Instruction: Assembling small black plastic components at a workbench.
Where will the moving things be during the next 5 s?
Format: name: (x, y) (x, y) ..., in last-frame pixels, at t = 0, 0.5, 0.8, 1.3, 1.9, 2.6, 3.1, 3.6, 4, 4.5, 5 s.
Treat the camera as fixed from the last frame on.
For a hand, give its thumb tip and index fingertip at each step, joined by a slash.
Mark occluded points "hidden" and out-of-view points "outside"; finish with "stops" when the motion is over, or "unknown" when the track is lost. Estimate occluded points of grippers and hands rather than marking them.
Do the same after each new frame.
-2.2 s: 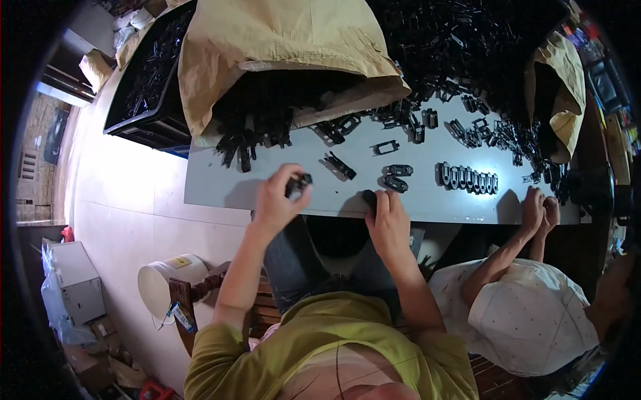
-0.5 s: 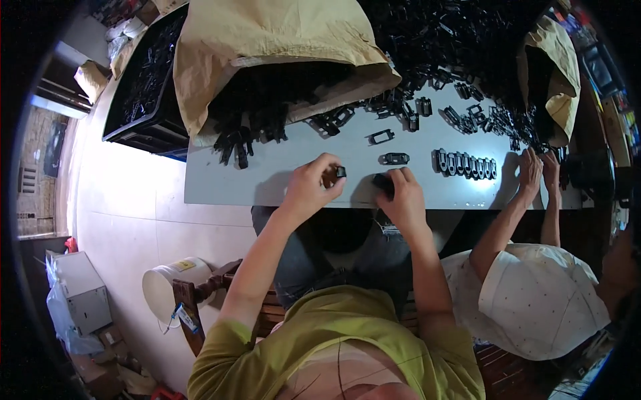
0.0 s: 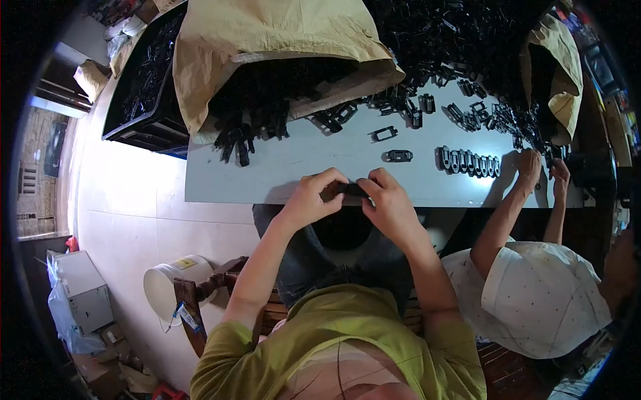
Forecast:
black oval plastic housing: (398, 156) (398, 156) (398, 153) (380, 174) (373, 179) (361, 187) (368, 195) (366, 209) hidden hidden hidden
black plastic clip lever: hidden hidden (278, 127) (311, 143) (342, 171) (336, 177) (350, 188) (344, 201) hidden hidden hidden
row of black plastic housings: (469, 162) (469, 162) (469, 162) (469, 162) (469, 162) (469, 162) (469, 162) (469, 162) (466, 162) (397, 145) (400, 147)
left hand: (340, 196)/(341, 183) (348, 199)/(344, 187) (280, 123)/(277, 119) (316, 146)/(311, 135) (342, 178)/(343, 165) (341, 178)/(345, 173) (350, 189)/(358, 177) (348, 206)/(349, 184) (339, 215)/(342, 197) (296, 156)/(294, 142) (283, 135)/(282, 118)
right hand: (366, 199)/(361, 181) (358, 209)/(366, 207) (396, 161)/(397, 144) (380, 180)/(382, 164) (363, 186)/(364, 169) (361, 196)/(362, 176) (368, 203)/(367, 182) (354, 220)/(367, 214) (455, 143)/(483, 141) (371, 158)/(392, 125) (351, 195)/(354, 183)

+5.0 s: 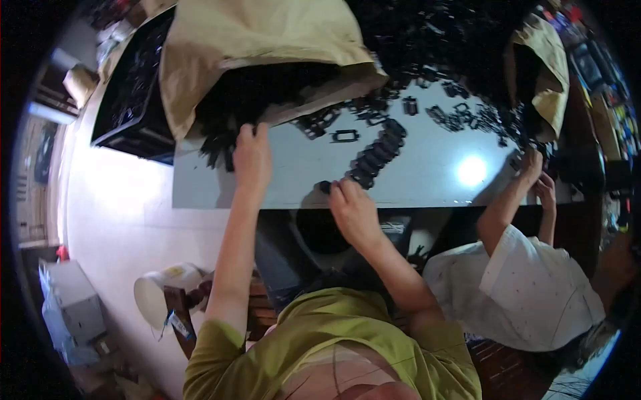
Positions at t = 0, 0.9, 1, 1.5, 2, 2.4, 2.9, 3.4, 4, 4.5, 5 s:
black oval plastic housing: (327, 187) (335, 190) (343, 190) (331, 191) hidden hidden hidden hidden hidden hidden hidden
black plastic clip lever: (250, 131) (312, 182) (318, 183) (317, 189) (295, 206) hidden hidden hidden hidden hidden hidden
black oval plastic housing: hidden hidden hidden hidden (359, 175) (362, 180) (367, 180) (375, 174) (315, 180) (303, 173) (306, 172)
black plastic clip lever: hidden hidden hidden hidden hidden hidden hidden hidden (289, 174) (287, 158) (287, 166)
left hand: (262, 143)/(261, 126) (312, 173)/(315, 168) (317, 173)/(319, 169) (326, 192)/(326, 180) (302, 195)/(304, 189) (322, 141)/(324, 127) (325, 144)/(323, 140) (331, 167)/(328, 150) (299, 172)/(299, 164) (294, 152)/(295, 152) (296, 168)/(297, 158)
right hand: (332, 200)/(334, 187) (334, 201)/(337, 181) (341, 201)/(343, 181) (334, 205)/(336, 183) (344, 207)/(351, 197) (361, 193)/(362, 182) (367, 187)/(370, 170) (373, 182)/(376, 164) (324, 186)/(329, 171) (303, 174)/(308, 166) (297, 181)/(308, 176)

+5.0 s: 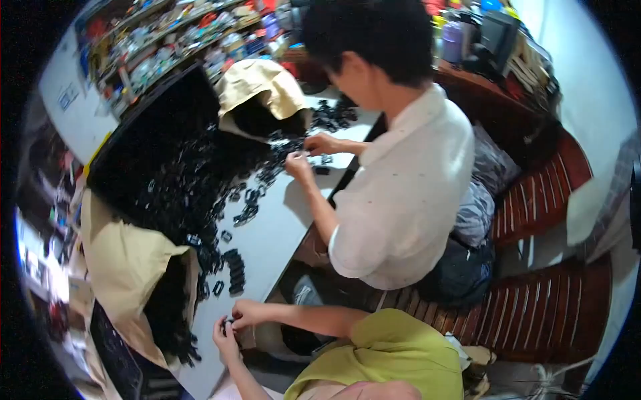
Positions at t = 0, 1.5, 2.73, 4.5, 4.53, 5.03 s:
black oval plastic housing: hidden (248, 298) (249, 323) hidden hidden hidden
black plastic clip lever: hidden (199, 356) (241, 337) hidden hidden hidden
black plastic clip lever: hidden hidden (199, 334) (218, 324) (221, 323) (229, 321)
black oval plastic housing: hidden hidden (234, 281) (244, 295) (245, 294) (233, 313)
left hand: (228, 323)/(225, 318) (205, 353)/(193, 354) (247, 334)/(235, 325) (223, 327)/(219, 322) (225, 325)/(223, 321) (234, 319)/(234, 316)
right hand: (234, 328)/(239, 321) (252, 299)/(246, 294) (253, 330)/(245, 317) (252, 295)/(247, 290) (255, 294)/(249, 288) (247, 317)/(233, 313)

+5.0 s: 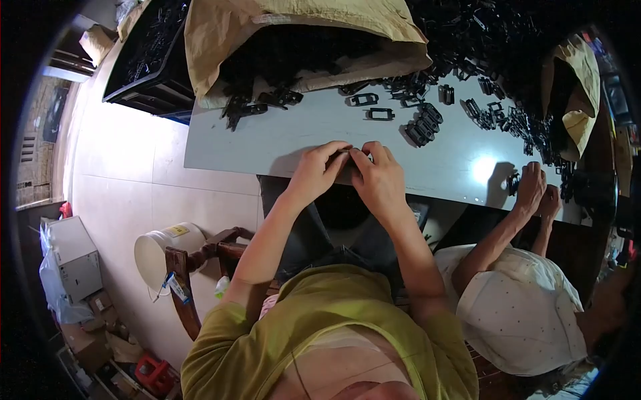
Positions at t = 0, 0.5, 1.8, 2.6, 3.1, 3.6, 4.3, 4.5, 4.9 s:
black oval plastic housing: (359, 157) (361, 170) hidden hidden hidden hidden hidden hidden hidden
black oval plastic housing: (414, 135) (414, 135) (357, 160) (351, 171) (363, 206) (359, 245) (354, 201) (350, 199) (375, 157)
black plastic clip lever: hidden hidden (348, 157) (336, 163) (347, 199) (343, 241) (346, 199) (351, 181) (320, 156)
left hand: (342, 152)/(344, 146) (345, 163)/(349, 145) (339, 156)/(347, 147) (332, 159)/(340, 154) (345, 191)/(353, 191) (345, 238)/(348, 234) (341, 201)/(353, 177) (335, 188)/(345, 170) (307, 156)/(317, 150)
right hand: (357, 169)/(353, 149) (350, 177)/(361, 167) (353, 166)/(362, 163) (343, 179)/(353, 186) (357, 214)/(356, 220) (351, 263)/(354, 258) (352, 210)/(362, 199) (344, 208)/(358, 198) (386, 154)/(393, 143)

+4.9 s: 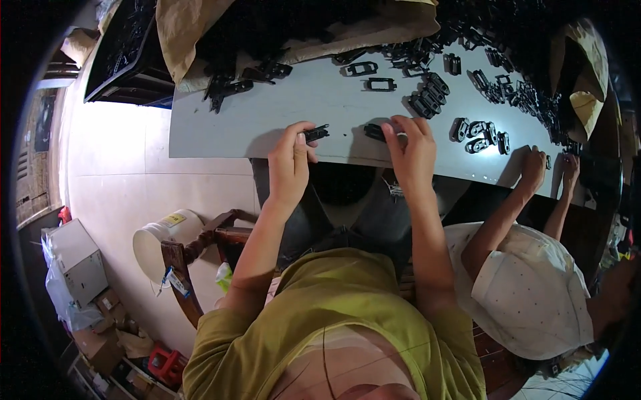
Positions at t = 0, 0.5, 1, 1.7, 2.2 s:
black oval plastic housing: (377, 132) (356, 143) (341, 161) hidden hidden
black plastic clip lever: (316, 133) (328, 141) (325, 151) hidden hidden
left hand: (301, 134)/(311, 126) (315, 134)/(325, 129) (324, 154)/(331, 132) (331, 206)/(336, 173) (229, 232)/(224, 221)
right hand: (388, 128)/(396, 116) (363, 150)/(362, 131) (338, 167)/(342, 145) (360, 190)/(364, 181) (354, 160)/(356, 157)

